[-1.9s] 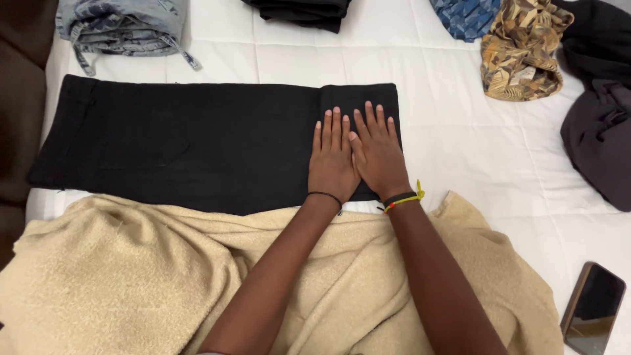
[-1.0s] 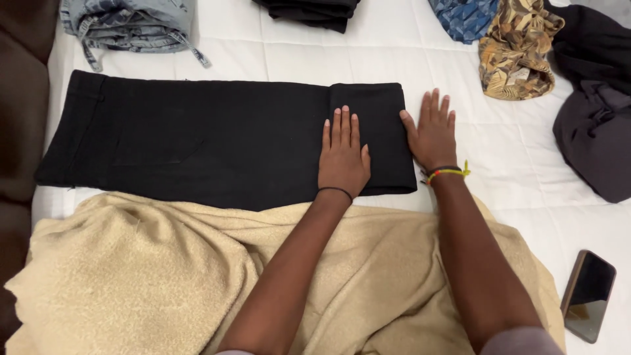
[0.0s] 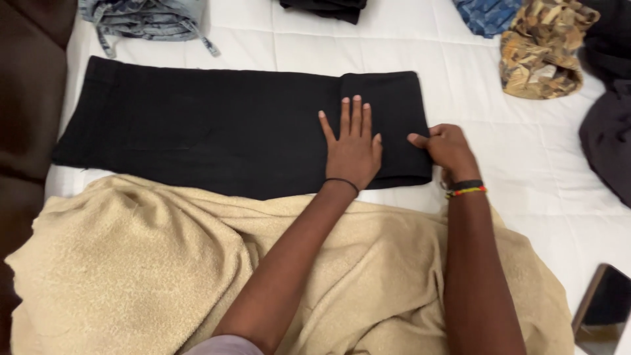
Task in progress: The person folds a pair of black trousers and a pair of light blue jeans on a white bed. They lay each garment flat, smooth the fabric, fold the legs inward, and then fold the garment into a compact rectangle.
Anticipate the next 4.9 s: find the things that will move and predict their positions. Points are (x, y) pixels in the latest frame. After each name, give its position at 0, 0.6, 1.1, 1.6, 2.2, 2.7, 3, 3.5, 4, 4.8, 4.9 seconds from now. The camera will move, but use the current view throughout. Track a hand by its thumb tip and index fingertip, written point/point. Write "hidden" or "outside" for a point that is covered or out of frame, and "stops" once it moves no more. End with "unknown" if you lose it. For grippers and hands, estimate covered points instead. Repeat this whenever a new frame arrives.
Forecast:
black trousers: (246, 128) (266, 126) (222, 135) (214, 137) (221, 129) (220, 117) (219, 124) (225, 131) (227, 138) stops
left hand: (377, 136)/(363, 104) (399, 136)/(384, 104) (314, 140)/(335, 118) (300, 189)/(322, 171) (373, 77)/(358, 60) (364, 60)/(351, 76) (365, 60)/(347, 74) (340, 111)/(344, 83) (327, 121)/(322, 85) (355, 125)/(355, 95) (353, 119)/(353, 87)
right hand: (410, 138)/(425, 146) (430, 128)/(452, 127) (348, 127)/(349, 123) (299, 144)/(321, 105) (327, 150)/(359, 158) (334, 151)/(359, 169) (335, 159)/(362, 175) (311, 152)/(332, 119) (316, 153)/(324, 114) (311, 166)/(320, 134) (309, 164)/(319, 139)

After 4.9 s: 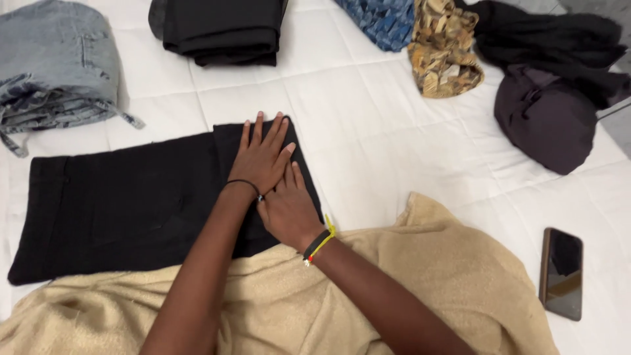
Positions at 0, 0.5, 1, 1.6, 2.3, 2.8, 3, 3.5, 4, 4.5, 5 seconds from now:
black trousers: (166, 202) (166, 202) (167, 207) (169, 201) (172, 198) (195, 191) (226, 188) (215, 188) (205, 190) stops
left hand: (291, 149)/(284, 120) (267, 127)/(249, 100) (232, 135)/(202, 130) (232, 137)/(212, 148) (284, 152)/(280, 122) (290, 156)/(256, 132) (314, 151)/(282, 131) (241, 155)/(265, 135) (181, 140)/(214, 139) (219, 131)/(184, 116) (274, 107)/(262, 124)
right hand: (260, 200)/(264, 175) (234, 244)/(255, 184) (257, 214)/(252, 198) (264, 203)/(261, 182) (275, 199)/(274, 180) (299, 172)/(310, 170) (331, 162)/(346, 157) (287, 151)/(298, 154) (237, 182)/(253, 147) (252, 182)/(275, 158) (261, 187)/(289, 191)

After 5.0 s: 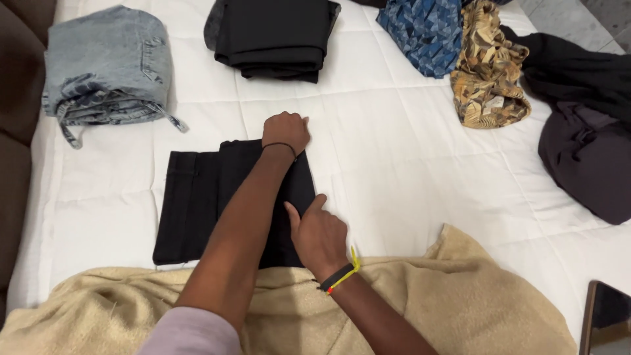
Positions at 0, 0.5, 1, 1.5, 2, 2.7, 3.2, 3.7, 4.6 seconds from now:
black trousers: (237, 204) (236, 202) (249, 200) (248, 200) (228, 203) (229, 203) (225, 207) (226, 209) (216, 213)
left hand: (308, 120)/(293, 137) (306, 115)/(292, 134) (296, 172)/(276, 138) (237, 167)/(214, 170) (199, 192)/(175, 203) (207, 170)/(171, 166) (183, 178)/(157, 181) (298, 180)/(293, 150) (187, 188)/(176, 197)
right hand: (287, 204)/(315, 211) (286, 206)/(314, 211) (300, 198)/(324, 208) (292, 198)/(318, 215) (230, 248)/(248, 198) (249, 229)/(264, 187) (241, 234)/(263, 186) (248, 232)/(267, 197) (245, 223)/(267, 190)

